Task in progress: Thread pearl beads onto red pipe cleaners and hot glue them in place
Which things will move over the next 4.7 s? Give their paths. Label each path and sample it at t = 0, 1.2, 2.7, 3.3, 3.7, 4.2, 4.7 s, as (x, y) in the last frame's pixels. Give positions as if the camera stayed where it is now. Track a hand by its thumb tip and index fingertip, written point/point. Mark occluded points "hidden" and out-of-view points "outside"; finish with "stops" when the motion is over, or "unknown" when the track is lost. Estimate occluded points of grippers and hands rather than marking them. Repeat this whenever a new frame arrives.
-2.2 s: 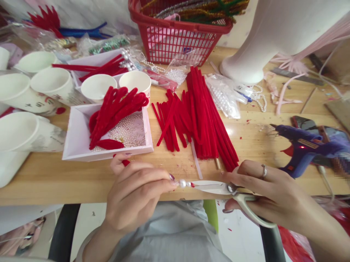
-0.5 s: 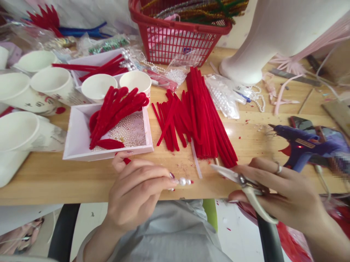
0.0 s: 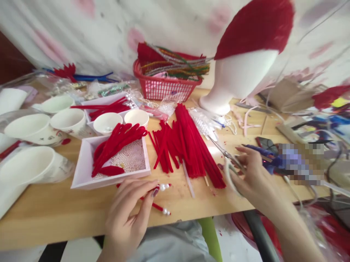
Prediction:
red pipe cleaners with pearl beads: (160, 188) (174, 187) (165, 178) (178, 195) (171, 185) (162, 174) (160, 173)
left hand: (150, 189)/(158, 186) (163, 188)/(173, 190) (160, 181)/(168, 183) (169, 196)/(179, 198) (167, 184)/(173, 193) (158, 174)/(164, 181) (157, 173)/(162, 181)

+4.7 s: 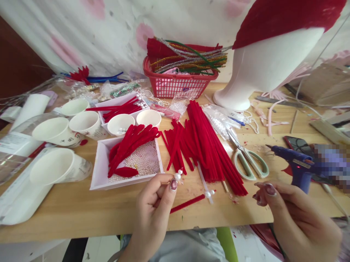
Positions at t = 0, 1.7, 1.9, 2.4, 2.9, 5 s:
blue hot glue gun: (301, 164) hidden (288, 211) (278, 207) (279, 209) (274, 212)
red pipe cleaners with pearl beads: (176, 178) (189, 206) (190, 206) (191, 203) (191, 204) (186, 202)
left hand: (172, 179)/(178, 187) (171, 206)/(187, 201) (170, 206)/(187, 201) (173, 204)/(189, 199) (172, 202)/(189, 196) (170, 198)/(187, 190)

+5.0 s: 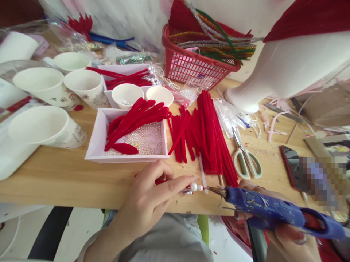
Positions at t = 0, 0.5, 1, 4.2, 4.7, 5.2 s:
blue hot glue gun: (272, 210) (269, 211) (270, 211) hidden (316, 171) (323, 175)
red pipe cleaners with pearl beads: (191, 188) (192, 189) (192, 189) (192, 188) (187, 183) (191, 165)
left hand: (175, 182)/(194, 177) (176, 183)/(195, 179) (176, 183)/(194, 180) (176, 183)/(194, 180) (174, 182)/(191, 181) (182, 169)/(183, 153)
right hand: (287, 237)/(238, 219) (295, 243)/(240, 221) (288, 240)/(240, 219) unknown

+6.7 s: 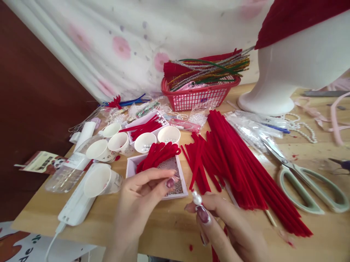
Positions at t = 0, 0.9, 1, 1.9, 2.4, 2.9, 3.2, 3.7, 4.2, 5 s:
red pipe cleaners with pearl beads: hidden hidden (194, 218) (196, 217) (196, 222) (195, 225) (196, 227) (197, 229) (195, 230) (193, 217)
left hand: (173, 177)/(173, 172) (175, 201)/(173, 199) (177, 204)/(175, 200) (188, 211)/(184, 201) (186, 214)/(185, 206) (185, 216)/(183, 210) (187, 220)/(184, 211) (188, 223)/(186, 215) (186, 228)/(196, 219) (180, 211)/(187, 204)

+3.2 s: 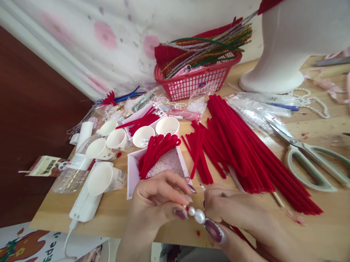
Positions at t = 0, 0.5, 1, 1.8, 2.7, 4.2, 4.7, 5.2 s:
red pipe cleaners with pearl beads: (201, 218) (202, 219) (200, 221) (197, 208) (199, 225) (194, 219) (197, 218) (201, 221)
left hand: (191, 212)/(187, 203) (192, 215)/(189, 207) (190, 220)/(200, 211) (182, 204)/(189, 196) (194, 218)/(189, 211) (177, 218)/(175, 205) (181, 205)/(185, 207) (186, 209)/(185, 208)
right hand: (205, 224)/(194, 235) (203, 217)/(203, 246) (201, 232)/(212, 258) (198, 215)/(202, 231) (215, 233)/(205, 250) (208, 229)/(196, 246) (212, 225)/(202, 245) (215, 227)/(207, 244)

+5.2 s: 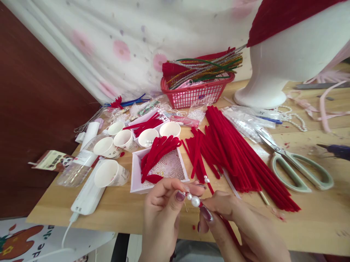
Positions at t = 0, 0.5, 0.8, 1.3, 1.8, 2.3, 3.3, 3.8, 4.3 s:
red pipe cleaners with pearl beads: (197, 202) (196, 204) (197, 204) (195, 203) (202, 207) (213, 207) (200, 212) (200, 205) (201, 203)
left hand: (186, 188)/(185, 193) (185, 188)/(182, 193) (182, 185)/(186, 191) (181, 188)/(183, 192) (207, 202)/(196, 205) (221, 218)/(230, 216) (194, 197)/(192, 199) (191, 192)/(191, 198) (189, 192)/(191, 192)
right hand: (208, 210)/(201, 220) (208, 213)/(200, 222) (208, 212)/(199, 218) (206, 212)/(199, 215) (205, 207)/(197, 208) (212, 210)/(207, 215) (204, 215)/(204, 225) (202, 213)/(195, 212) (203, 210)/(202, 216)

